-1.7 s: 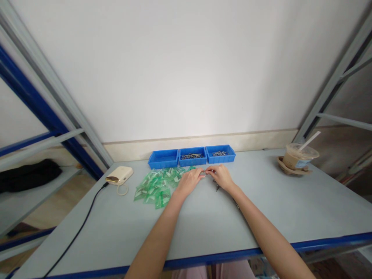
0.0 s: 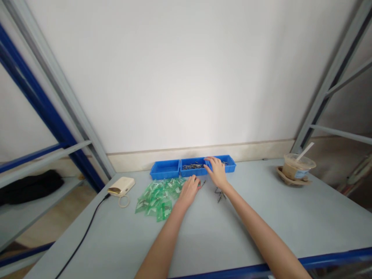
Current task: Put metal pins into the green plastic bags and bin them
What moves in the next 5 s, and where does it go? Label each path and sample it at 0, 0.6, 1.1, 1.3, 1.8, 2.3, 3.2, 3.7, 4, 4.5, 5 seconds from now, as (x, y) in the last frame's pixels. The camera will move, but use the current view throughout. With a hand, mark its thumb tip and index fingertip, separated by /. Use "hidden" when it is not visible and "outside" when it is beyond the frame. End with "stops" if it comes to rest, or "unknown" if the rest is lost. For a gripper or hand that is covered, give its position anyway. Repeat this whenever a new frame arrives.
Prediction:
small metal pin: (203, 183) (203, 185) (203, 181) (203, 180) (204, 180) (203, 181) (203, 180) (203, 180) (204, 178) (198, 170) hidden
left hand: (199, 186)/(200, 184) (200, 186)/(200, 186) (203, 182)/(203, 183) (202, 181)/(202, 184) (202, 180)/(201, 185) (201, 179)/(201, 185) (201, 179)/(200, 188) (202, 179)/(201, 185) (202, 179)/(201, 184) (196, 175)/(196, 186) (198, 177)/(198, 187)
right hand: (205, 165)/(205, 159) (205, 185)/(206, 183) (205, 181)/(204, 181) (205, 182)/(203, 179) (204, 182)/(203, 181) (204, 180)/(203, 181) (203, 182)/(202, 180) (203, 182)/(203, 181) (203, 182)/(202, 178) (197, 168)/(198, 170) (226, 186)/(224, 183)

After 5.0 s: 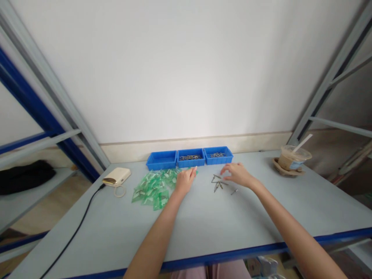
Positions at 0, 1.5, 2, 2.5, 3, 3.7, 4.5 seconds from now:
small metal pin: (234, 191) (202, 171) (202, 171) (202, 171) (202, 171) (202, 172) (199, 167)
right hand: (223, 177)/(221, 174) (204, 172)/(202, 170) (204, 172)/(202, 171) (204, 175)/(202, 173) (204, 175)/(203, 173) (203, 173)/(202, 173) (200, 164)/(200, 166)

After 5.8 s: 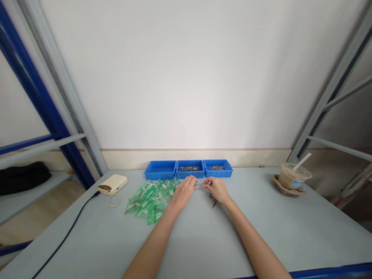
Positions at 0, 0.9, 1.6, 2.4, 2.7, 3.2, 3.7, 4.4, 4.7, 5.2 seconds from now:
small metal pin: (200, 185) (201, 185) (200, 185) (201, 185) (200, 183) (200, 183) (201, 184) (196, 168) hidden hidden
left hand: (198, 187)/(198, 184) (199, 185)/(198, 192) (199, 184)/(198, 193) (199, 183)/(198, 193) (199, 183)/(197, 193) (199, 183)/(197, 192) (199, 183)/(197, 191) (193, 178)/(192, 192) (195, 180)/(194, 189) (197, 184)/(196, 188)
right hand: (204, 183)/(204, 185) (203, 184)/(201, 187) (202, 186)/(201, 183) (203, 186)/(201, 187) (202, 186)/(200, 183) (202, 187)/(201, 184) (203, 186)/(201, 187) (198, 166)/(197, 170) (205, 169)/(204, 168) (213, 191)/(211, 187)

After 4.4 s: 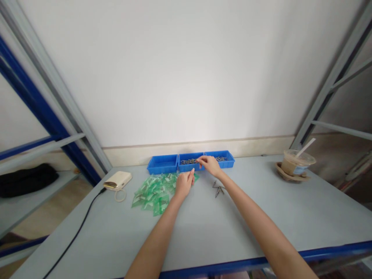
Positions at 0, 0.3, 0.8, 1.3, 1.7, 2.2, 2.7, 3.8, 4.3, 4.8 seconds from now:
small metal pin: (214, 184) (214, 184) (214, 184) (207, 178) (207, 179) (208, 176) (206, 177) stops
left hand: (195, 170)/(194, 183) (196, 172)/(196, 181) (199, 176)/(198, 180) (205, 183)/(205, 178) (205, 182)/(205, 182) (205, 182)/(206, 180) (204, 179)/(204, 180) (203, 179)/(204, 182) (203, 179)/(204, 182) (202, 178)/(202, 184)
right hand: (198, 158)/(198, 162) (206, 160)/(205, 159) (215, 181)/(212, 177) (208, 178)/(208, 179) (207, 178)/(208, 178) (207, 175)/(209, 175) (207, 177)/(207, 180) (206, 178)/(206, 179) stops

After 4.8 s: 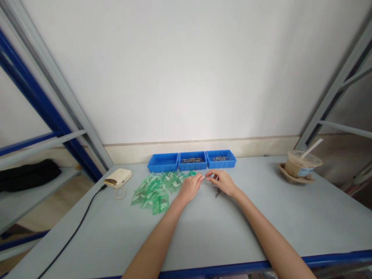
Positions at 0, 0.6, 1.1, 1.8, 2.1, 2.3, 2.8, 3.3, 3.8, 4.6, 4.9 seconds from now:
small metal pin: (205, 176) (204, 177) (196, 160) hidden hidden hidden hidden hidden hidden hidden hidden
small metal pin: hidden hidden (224, 188) (222, 186) (207, 170) (206, 174) (203, 178) stops
left hand: (202, 177)/(202, 184) (203, 177)/(204, 181) (193, 169)/(194, 177) (200, 177)/(198, 183) (201, 178)/(201, 172) (200, 179)/(202, 170) (203, 178)/(202, 180) (204, 178)/(204, 180) (205, 180)/(205, 179) (203, 178)/(204, 181) (203, 178)/(203, 183)
right hand: (207, 178)/(205, 177) (206, 180)/(204, 176) (197, 159)/(198, 160) (225, 186)/(225, 186) (212, 172)/(211, 173) (209, 175)/(208, 176) (206, 179)/(205, 178) (207, 179)/(205, 178) (208, 176)/(208, 180) (208, 177)/(206, 180) (207, 179)/(205, 178)

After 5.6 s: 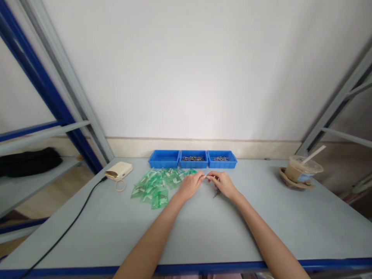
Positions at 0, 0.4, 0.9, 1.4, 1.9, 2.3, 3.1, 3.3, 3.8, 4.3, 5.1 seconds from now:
small metal pin: (206, 177) (206, 177) (206, 176) (201, 170) hidden hidden hidden hidden hidden hidden hidden
left hand: (204, 177)/(204, 180) (204, 177)/(202, 181) (204, 177)/(202, 180) (191, 166)/(192, 180) (193, 167)/(193, 177) (202, 177)/(202, 174) (203, 178)/(201, 180) (203, 178)/(201, 179) (203, 178)/(201, 180) stops
right hand: (207, 177)/(207, 179) (207, 177)/(206, 180) (206, 178)/(204, 179) (201, 169)/(201, 171) (205, 172)/(205, 170) (207, 178)/(206, 179) (208, 177)/(205, 175) (207, 178)/(206, 178) stops

